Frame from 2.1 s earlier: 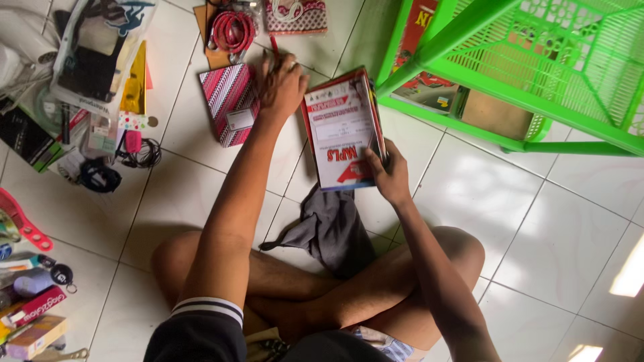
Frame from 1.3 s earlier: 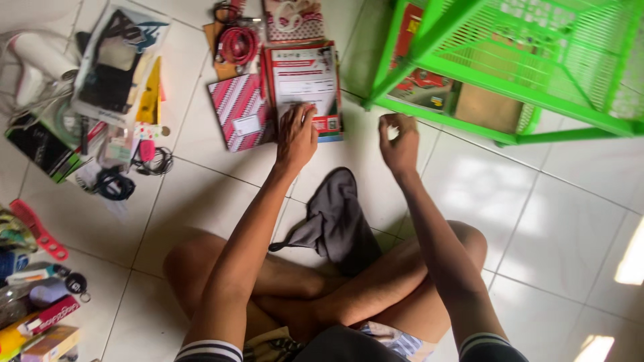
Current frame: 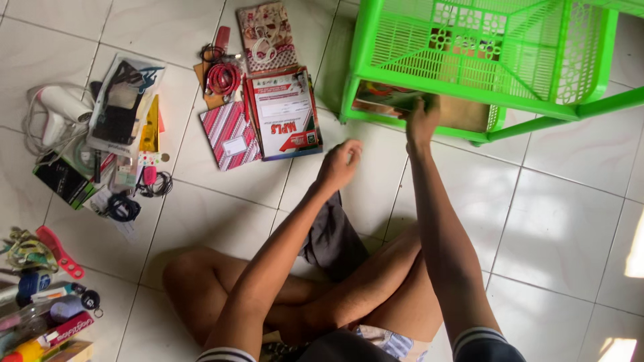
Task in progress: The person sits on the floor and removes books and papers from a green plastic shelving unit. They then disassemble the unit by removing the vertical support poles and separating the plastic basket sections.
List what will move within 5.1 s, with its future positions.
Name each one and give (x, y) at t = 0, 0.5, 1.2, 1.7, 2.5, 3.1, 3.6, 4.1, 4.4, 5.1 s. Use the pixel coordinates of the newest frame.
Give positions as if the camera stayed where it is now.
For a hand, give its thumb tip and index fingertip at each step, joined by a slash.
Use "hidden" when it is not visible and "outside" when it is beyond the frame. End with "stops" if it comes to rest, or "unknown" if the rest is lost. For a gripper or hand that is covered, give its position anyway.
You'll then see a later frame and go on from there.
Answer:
white and red MPLS booklet stack: (285, 114) (285, 114) (287, 109) (251, 106) (286, 133) (294, 122) (305, 125) (271, 132) stops
red Vision notebook: (387, 97) (363, 160) (250, 158) (246, 158) (318, 103) (307, 121) stops
left hand: (358, 153)/(359, 146) (330, 147)/(333, 141) (244, 171)/(244, 169) (234, 169)/(237, 160) (285, 130)/(273, 126) (321, 140)/(299, 115) (352, 158)/(351, 139) (357, 156)/(351, 143) (379, 165)/(378, 151) (357, 130)/(360, 130)
right hand: (419, 100)/(418, 92) (379, 187)/(378, 178) (312, 129)/(325, 128) (307, 128)/(312, 119) (325, 151)/(332, 129) (399, 126)/(415, 115) (415, 111)/(422, 105) (420, 102)/(420, 107) (420, 78)/(423, 80) (375, 163)/(367, 166)

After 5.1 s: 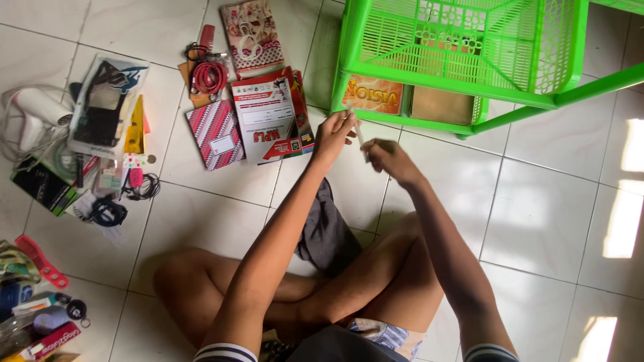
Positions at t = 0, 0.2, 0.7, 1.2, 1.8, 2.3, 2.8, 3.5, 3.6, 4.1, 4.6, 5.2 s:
orange Vision notebook: (374, 94) (374, 94) (374, 94) (374, 94) (374, 94) (374, 94) (374, 94) (374, 94) (374, 94) (374, 94) (374, 94) (348, 93)
clear pen: (358, 133) (337, 148) (282, 88) (266, 63) (252, 82) stops
pale pink pen: hidden hidden hidden hidden hidden hidden hidden (281, 156) (265, 139) (250, 78) (247, 86) (247, 86)
left hand: (352, 118)/(355, 119) (329, 127)/(332, 122) (254, 114)/(254, 112) (263, 99)/(268, 99) (361, 126)/(361, 130) (369, 119)/(368, 123) (359, 118)/(359, 123) (296, 143)/(298, 144) (275, 137)/(279, 139) (263, 129)/(268, 129) (339, 134)/(336, 131) (348, 129)/(349, 129)
right hand: (370, 149)/(363, 152) (349, 159)/(344, 162) (301, 89)/(305, 93) (297, 66)/(306, 36) (407, 108)/(412, 100) (391, 98)/(398, 89) (402, 77)/(407, 79) (306, 166)/(311, 168) (296, 138)/(302, 136) (287, 78)/(287, 55) (381, 106)/(385, 100) (376, 85)/(377, 88)

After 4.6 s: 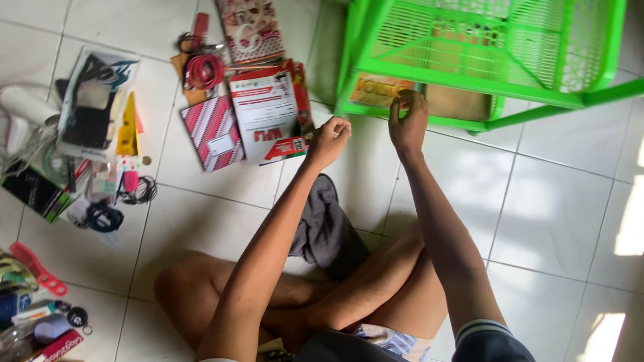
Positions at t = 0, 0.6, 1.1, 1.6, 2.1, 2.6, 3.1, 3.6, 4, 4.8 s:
white and red MPLS booklet stack: (266, 115) (266, 115) (266, 115) (266, 115) (266, 97) (254, 144) (230, 145) (280, 139) (275, 132) (249, 145)
red Vision notebook: (304, 104) (304, 104) (304, 104) hidden hidden hidden (268, 127) (313, 132) (310, 133) (303, 137)
orange Vision notebook: (380, 90) (359, 87) (376, 142) (309, 163) (299, 136) (283, 140) (304, 102) (313, 112) (290, 130) (290, 130)
left hand: (350, 129)/(347, 125) (359, 123)/(359, 123) (331, 130)/(333, 132) (274, 150)/(269, 144) (277, 133)/(270, 132) (264, 133)/(270, 130) (221, 148)/(229, 135) (269, 139)/(264, 129) (273, 140)/(232, 129) (391, 144)/(393, 140)
right hand: (393, 101)/(398, 95) (385, 79)/(385, 82) (393, 173)/(393, 172) (337, 172)/(337, 165) (328, 137)/(323, 135) (322, 133)/(315, 125) (321, 112)/(323, 100) (329, 140)/(328, 135) (358, 141)/(353, 138) (403, 115)/(433, 101)

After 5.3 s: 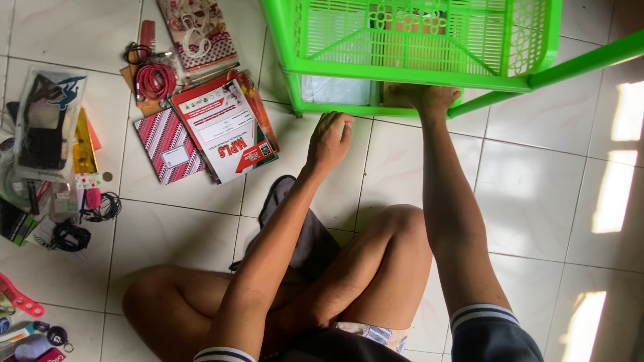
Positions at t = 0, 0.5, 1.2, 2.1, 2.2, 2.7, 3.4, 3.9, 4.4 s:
green plastic shelving unit: (413, 38) (418, 28) (425, 33) (446, 47) (451, 41) (468, 45) stops
brown paper-covered notebook: (408, 95) (408, 95) (408, 95) (408, 95) (408, 95) (408, 95) (408, 95) (408, 95) (449, 115)
left hand: (348, 126)/(349, 121) (320, 107)/(283, 87) (338, 102)/(295, 71) (335, 128)/(309, 98) (335, 126)/(310, 95) (339, 172)/(318, 136) (377, 237)/(367, 200) (362, 166)/(359, 147) (363, 140)/(363, 127)
right hand: (398, 92)/(437, 76) (380, 100)/(418, 61) (387, 90)/(419, 64) (397, 113)/(428, 96) (398, 109)/(430, 92) (400, 144)/(434, 118) (420, 227)/(428, 212) (413, 126)/(424, 117) (423, 100)/(426, 105)

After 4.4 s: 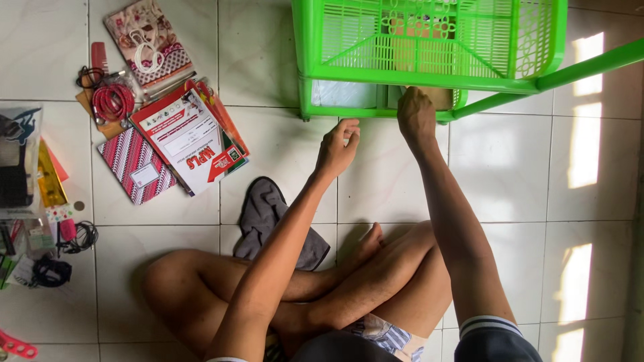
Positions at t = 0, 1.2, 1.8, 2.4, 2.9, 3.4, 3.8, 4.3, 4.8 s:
brown paper-covered notebook: (428, 97) (386, 80) (283, 151) (241, 70) (253, 71) stops
red Vision notebook: hidden hidden (412, 89) (412, 89) (412, 89) (388, 93) (407, 87) (367, 197) (272, 183)
left hand: (356, 134)/(355, 123) (352, 124)/(350, 121) (272, 177)/(279, 165) (240, 102)/(239, 95) (291, 125)/(291, 125) (352, 136)/(353, 136) (336, 121)/(341, 129) (310, 169)/(313, 167) (255, 162)/(253, 153)
right hand: (406, 94)/(409, 98) (415, 79)/(418, 76) (318, 167)/(325, 160) (291, 111)/(293, 104) (339, 108)/(336, 107) (382, 105)/(413, 85) (413, 103)/(419, 104) (372, 201)/(380, 197) (318, 172)/(322, 165)

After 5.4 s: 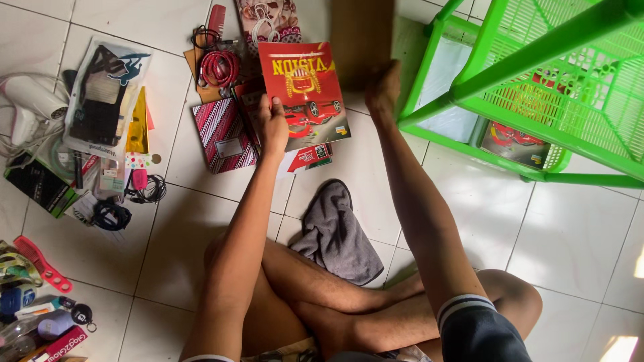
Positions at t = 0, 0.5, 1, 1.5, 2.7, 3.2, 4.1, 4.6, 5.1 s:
brown paper-covered notebook: (362, 40) (308, 81) (353, 56) (367, 61) (367, 61) (367, 61) (375, 43) (328, 75) (361, 65)
red Vision notebook: (304, 95) (262, 68) (317, 52) (331, 54) (331, 54) (331, 54) (339, 26) (284, 74) (329, 55)
red Vision notebook: (518, 129) (518, 129) (518, 129) (518, 129) (456, 153) (349, 137) (301, 108) (269, 83) (321, 64)
left hand: (277, 97)/(277, 93) (269, 93)/(280, 90) (305, 86)/(312, 87) (395, 145)/(400, 145) (412, 140)/(406, 137) (323, 144)/(321, 133) (278, 118)/(277, 111) (281, 106)/(279, 98) (310, 93)/(307, 85)
right hand: (372, 69)/(388, 62) (337, 106)/(345, 95) (371, 77)/(384, 65) (465, 130)/(478, 126) (461, 185)/(460, 189) (363, 170)/(372, 166) (386, 76)/(386, 78) (361, 101)/(361, 97) (376, 91)/(383, 78)

